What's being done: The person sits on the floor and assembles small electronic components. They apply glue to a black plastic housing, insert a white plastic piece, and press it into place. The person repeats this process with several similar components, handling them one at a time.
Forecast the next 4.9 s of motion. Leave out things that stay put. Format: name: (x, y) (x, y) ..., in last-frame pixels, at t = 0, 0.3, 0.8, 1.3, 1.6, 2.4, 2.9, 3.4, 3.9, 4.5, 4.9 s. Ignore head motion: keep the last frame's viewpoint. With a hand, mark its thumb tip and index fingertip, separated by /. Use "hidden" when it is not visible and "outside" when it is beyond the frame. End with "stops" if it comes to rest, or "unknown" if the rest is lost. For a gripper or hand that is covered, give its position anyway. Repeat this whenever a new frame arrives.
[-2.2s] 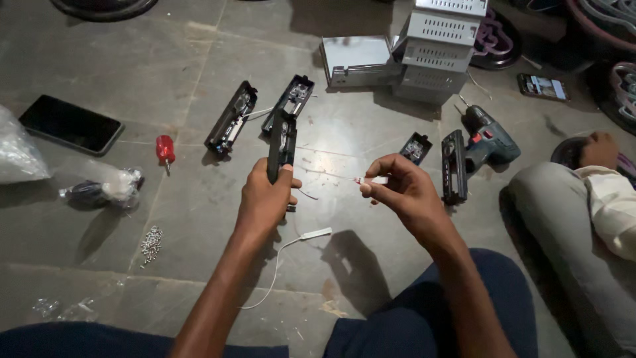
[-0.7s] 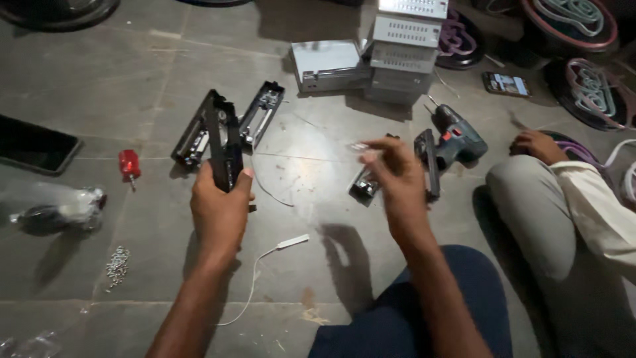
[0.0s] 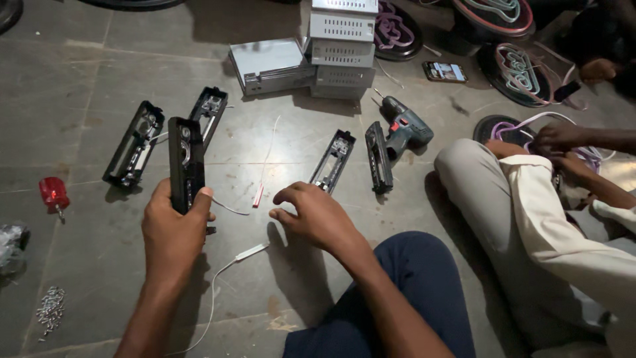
black plastic housing panel: (187, 173) (189, 172) (196, 174) (200, 175) (203, 174) (208, 174) (210, 174) (212, 174) (214, 173) (231, 161) (241, 154)
left hand: (207, 189)/(199, 192) (208, 190)/(198, 192) (211, 192)/(203, 194) (214, 191)/(209, 195) (217, 189)/(209, 193) (219, 190)/(212, 191) (220, 192)/(214, 194) (221, 192)/(214, 193) (223, 188)/(217, 191) (198, 210)/(181, 220) unknown
right hand: (273, 213)/(277, 204) (272, 215)/(277, 205) (272, 217)/(277, 206) (272, 219)/(277, 206) (271, 219)/(276, 206) (273, 219)/(278, 208) (274, 220)/(279, 209) (275, 220)/(281, 210) (298, 200)/(322, 162) (458, 268)/(554, 158) (408, 274)/(481, 192)

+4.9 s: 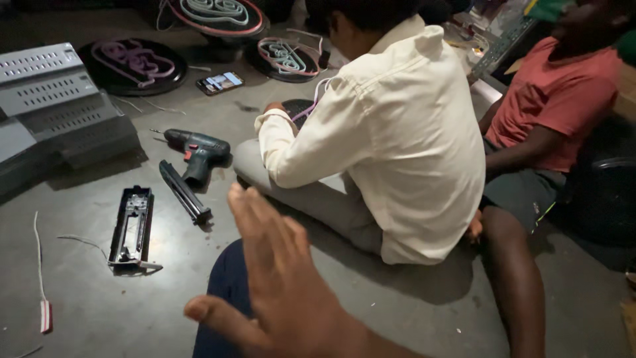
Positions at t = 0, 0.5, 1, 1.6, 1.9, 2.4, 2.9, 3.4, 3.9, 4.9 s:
black plastic housing panel: (42, 246) (61, 230) (50, 217) outside outside outside outside outside outside (30, 270)
small white plastic piece with wire: (146, 266) (146, 266) (227, 201) (165, 246) (135, 221) (91, 235) stops
white plastic strip with wire: (91, 344) (91, 344) (91, 344) (91, 344) (91, 344) (91, 344) (101, 334) (110, 342) (61, 296) (34, 275)
right hand: (193, 308)/(237, 197) (226, 277)/(235, 237) (243, 201)/(258, 186) (176, 253)/(183, 237) (128, 242)/(138, 205) (135, 211)/(143, 195) (137, 313)/(119, 314) (147, 303)/(130, 310) (100, 279)/(97, 275) (79, 275)/(77, 264)

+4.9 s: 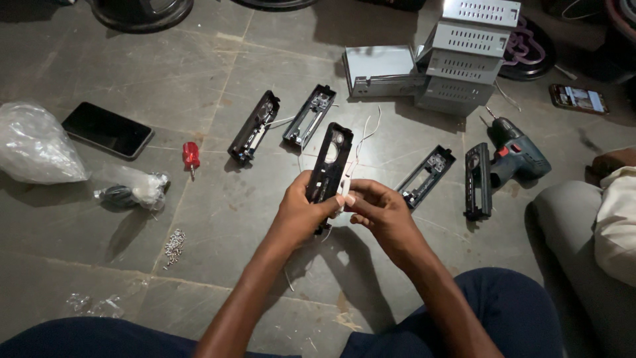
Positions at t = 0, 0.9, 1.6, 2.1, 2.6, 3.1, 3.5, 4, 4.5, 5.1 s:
black plastic housing panel: (329, 174) (345, 182) (343, 179) (350, 185) (349, 186) (334, 186) (334, 189) (333, 179) (334, 178) (309, 159)
white plastic strip with wire: (345, 186) (346, 208) (346, 200) (352, 199) (350, 199) hidden hidden hidden hidden (314, 225)
white glue bottle: hidden hidden hidden hidden (459, 242) (459, 242) (459, 242) (422, 230) (376, 229) (393, 199)
left hand: (344, 197)/(332, 187) (337, 207)/(346, 190) (341, 203)/(343, 189) (346, 203)/(348, 189) (345, 203)/(348, 190) (324, 205)/(323, 189) (327, 212)/(323, 191) (330, 199)/(324, 187) (329, 200)/(320, 182) (294, 155)/(310, 164)
right hand: (350, 198)/(347, 187) (361, 210)/(356, 199) (350, 198)/(355, 204) (350, 201)/(357, 202) (348, 203)/(354, 201) (384, 252)/(398, 243) (479, 257)/(502, 221) (438, 270)/(430, 234) (382, 233)/(401, 238) (389, 216)/(392, 200)

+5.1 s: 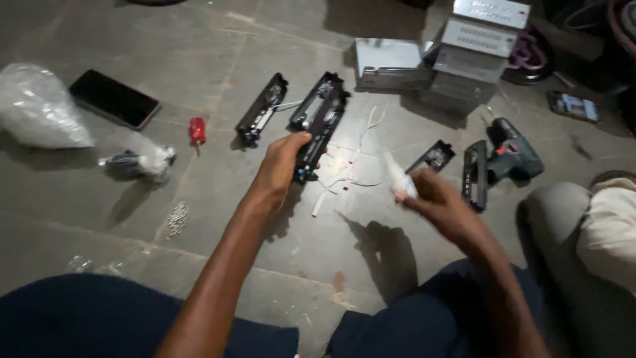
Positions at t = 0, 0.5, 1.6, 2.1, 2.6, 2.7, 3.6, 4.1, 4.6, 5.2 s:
black plastic housing panel: (320, 137) (329, 134) (345, 158) stops
white glue bottle: (401, 181) (384, 168) (370, 173) (371, 172) (372, 172) (373, 171) (385, 170) (389, 167) (385, 170) (395, 167)
left hand: (305, 131)/(321, 143) (314, 132)/(316, 142) (331, 154)/(338, 162) (333, 156)/(339, 164) (335, 156)/(340, 165) (336, 156)/(341, 165) (333, 156)/(340, 162) (334, 155)/(340, 162) (336, 157)/(342, 163) (333, 153)/(337, 163)
right hand: (394, 200)/(397, 185) (385, 174)/(388, 157) (377, 183)/(374, 162) (377, 184)/(372, 163) (377, 185)/(372, 165) (378, 184)/(372, 163) (387, 181)/(387, 159) (389, 179)/(388, 158) (390, 182)/(384, 164) (399, 180)/(396, 158)

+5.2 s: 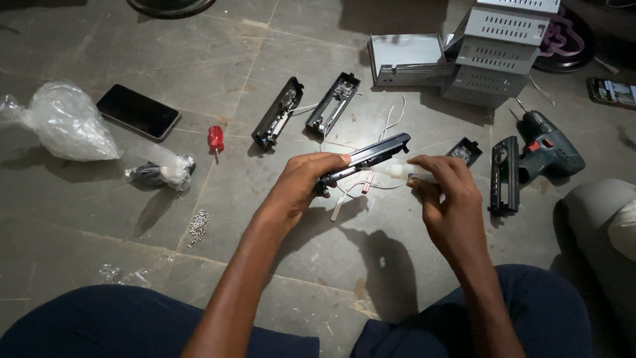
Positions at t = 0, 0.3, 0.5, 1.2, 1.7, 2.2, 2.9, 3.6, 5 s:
black plastic housing panel: (362, 161) (362, 162) (362, 162) (360, 157) (342, 127) (330, 120) (335, 122) (339, 134) (360, 152)
white plastic strip with wire: (336, 210) (336, 210) (336, 210) (336, 210) (336, 210) (336, 210) (336, 210) (382, 184) (385, 174)
white glue bottle: (408, 172) (407, 173) (408, 173) (429, 172) (482, 166) (463, 203) stops
left hand: (345, 159)/(349, 169) (345, 160)/(350, 169) (345, 160)/(351, 170) (341, 157)/(348, 166) (321, 139)/(331, 131) (317, 133)/(320, 121) (327, 138)/(326, 125) (337, 150)/(340, 142) (354, 167)/(361, 158)
right hand: (415, 184)/(410, 161) (416, 185)/(410, 163) (417, 186)/(410, 163) (429, 182)/(430, 165) (472, 178)/(481, 163) (451, 203)/(474, 199) (354, 211)/(371, 222) (378, 193)/(381, 180) (393, 169)/(393, 162)

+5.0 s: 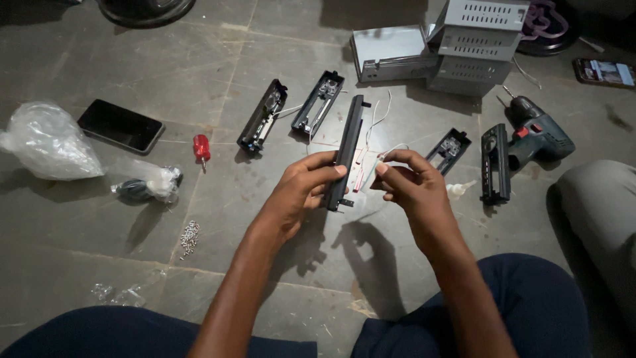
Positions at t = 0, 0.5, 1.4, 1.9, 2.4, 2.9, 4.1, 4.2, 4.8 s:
black plastic housing panel: (346, 153) (354, 160) (359, 163) (356, 160) (356, 160) (359, 160) (362, 160) (366, 161) (365, 165)
white plastic strip with wire: (372, 174) (360, 180) (363, 181) (361, 178) (359, 178) (358, 180) (361, 180) hidden hidden
left hand: (341, 169)/(348, 159) (348, 176)/(355, 165) (358, 189)/(365, 174) (349, 189)/(353, 169) (347, 187)/(352, 165) (349, 190)/(355, 169) (347, 187)/(346, 186) stops
right hand: (381, 168)/(381, 161) (372, 173)/(371, 164) (364, 177)/(368, 168) (360, 175)/(366, 167) (358, 176)/(369, 162) (362, 176)/(360, 175) (368, 173)/(366, 175) (365, 177)/(363, 177) (364, 182)/(359, 180)

